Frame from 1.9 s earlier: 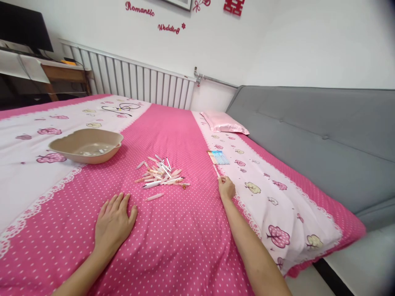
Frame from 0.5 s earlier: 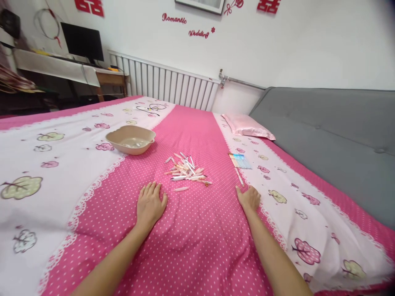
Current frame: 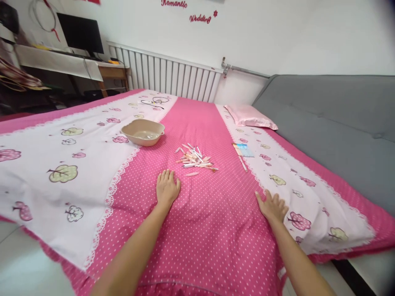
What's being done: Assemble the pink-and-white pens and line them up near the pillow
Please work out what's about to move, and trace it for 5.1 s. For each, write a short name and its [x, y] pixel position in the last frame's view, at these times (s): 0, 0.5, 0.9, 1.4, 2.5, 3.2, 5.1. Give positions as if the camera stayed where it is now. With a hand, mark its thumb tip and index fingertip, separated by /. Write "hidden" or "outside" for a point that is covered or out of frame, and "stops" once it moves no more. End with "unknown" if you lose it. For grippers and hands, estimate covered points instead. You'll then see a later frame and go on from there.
left hand: [178, 179]/[173, 171] [178, 179]/[174, 171] [178, 178]/[174, 171] [178, 179]/[174, 171] outside/[235, 257] outside [175, 161]/[175, 158]
right hand: [256, 192]/[267, 190] [252, 210]/[266, 196] stops

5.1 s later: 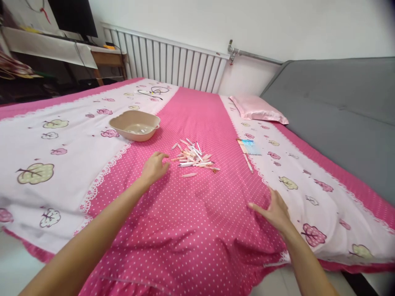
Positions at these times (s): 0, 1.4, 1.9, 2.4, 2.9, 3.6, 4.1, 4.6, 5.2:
thin white pen refill: hidden [200, 140] [202, 140] [203, 143] [206, 145] [210, 140] [214, 143] [210, 140] [207, 142]
left hand: [168, 161]/[169, 157] [176, 146]/[174, 148] [177, 147]/[173, 149] [177, 147]/[174, 149] [175, 148]/[174, 149] [178, 150]/[178, 150] [188, 162]/[189, 159] [183, 156]/[183, 156] [184, 158]/[184, 158]

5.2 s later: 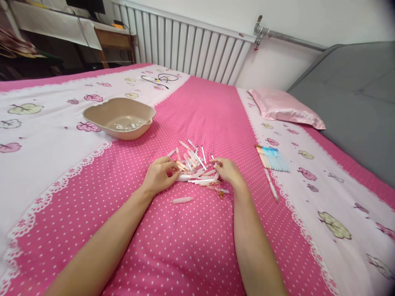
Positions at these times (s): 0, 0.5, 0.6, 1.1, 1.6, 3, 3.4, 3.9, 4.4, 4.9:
left hand: [178, 171]/[179, 170] [175, 165]/[175, 167] [175, 165]/[174, 166] [172, 165]/[176, 161] [174, 168]/[178, 163] [176, 171]/[176, 170] [171, 166]/[173, 167] [168, 164]/[170, 164] [170, 165]/[171, 165] [172, 166]/[172, 166]
right hand: [216, 166]/[210, 162] [216, 167]/[210, 165] [215, 167]/[210, 166] [214, 165]/[209, 163] [212, 162]/[207, 159] [199, 165]/[200, 166] [206, 160]/[204, 162] [208, 160]/[207, 161] [207, 165]/[206, 164] [205, 161]/[196, 159]

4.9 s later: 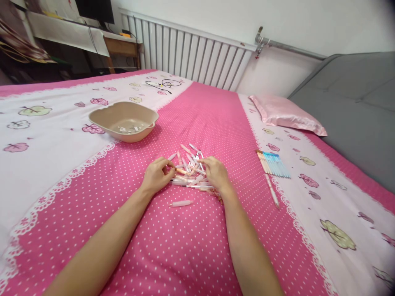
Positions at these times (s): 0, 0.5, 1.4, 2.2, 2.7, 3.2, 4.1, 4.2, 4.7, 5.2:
pale pink pen barrel: hidden hidden hidden hidden hidden [179, 167] [178, 162] [178, 161] stops
thin white pen refill: hidden hidden hidden hidden hidden hidden [193, 153] [194, 151] [203, 152] [200, 154]
left hand: [173, 168]/[174, 169] [173, 169]/[174, 169] [174, 168]/[174, 169] [174, 168]/[174, 169] [177, 170]/[175, 169] [183, 172]/[180, 175] [176, 166]/[173, 165] [175, 165]/[172, 165] [169, 162]/[168, 161] [170, 163]/[170, 162]
right hand: [206, 164]/[197, 163] [202, 171]/[197, 169] [199, 170]/[196, 169] [199, 168]/[196, 168] [202, 165]/[197, 163] [187, 169]/[182, 168] [201, 157]/[194, 154] [203, 156]/[197, 153] [218, 148]/[211, 148] [215, 149]/[208, 150]

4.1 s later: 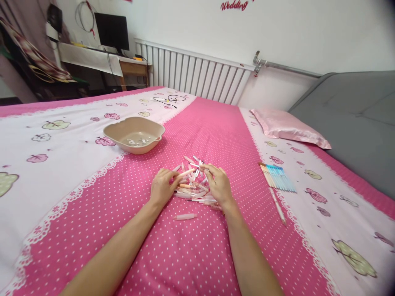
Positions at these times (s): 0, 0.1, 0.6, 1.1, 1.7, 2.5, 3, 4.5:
pale pink pen barrel: [184, 173] [184, 173] [181, 169] [182, 171] [189, 174] [185, 168] [168, 159] [187, 170]
thin white pen refill: [199, 165] [200, 163] [208, 164] [206, 166] [201, 169] [192, 160] [166, 149] [196, 165]
peach pen top section: [186, 186] [186, 186] [186, 186] [186, 186] [186, 186] [185, 186] [184, 185] [208, 167]
left hand: [182, 177]/[179, 176] [181, 176]/[178, 176] [175, 173]/[175, 173] [176, 174]/[176, 173] [183, 179]/[182, 177] [181, 177]/[182, 173] [170, 169]/[170, 166] [181, 177]/[182, 172]
right hand: [206, 169]/[199, 166] [208, 168]/[202, 165] [223, 161]/[216, 161] [220, 163]/[213, 163] [212, 165]/[216, 159] [204, 170]/[202, 159] [191, 185]/[183, 181] [208, 168]/[207, 165]

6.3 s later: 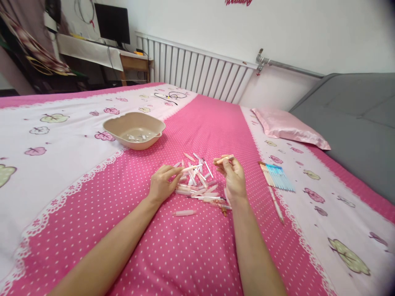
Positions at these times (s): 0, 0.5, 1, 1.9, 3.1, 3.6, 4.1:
peach pen top section: [224, 159] [214, 167] [214, 170] [209, 171] [208, 170] [208, 170] [206, 174]
right hand: [224, 158]/[220, 160] [209, 168]/[207, 165] [209, 169]/[209, 168] [205, 172]/[205, 170] [204, 169]/[205, 173] [202, 173]/[203, 171] [203, 170]/[209, 181]

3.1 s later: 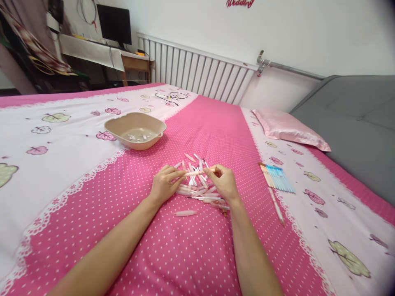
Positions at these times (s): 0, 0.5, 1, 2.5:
peach pen top section: [209, 170] [208, 171] [207, 174] [206, 178]
right hand: [204, 169]/[206, 174] [203, 174]/[204, 171] [203, 171]/[209, 182] [203, 172]/[204, 184]

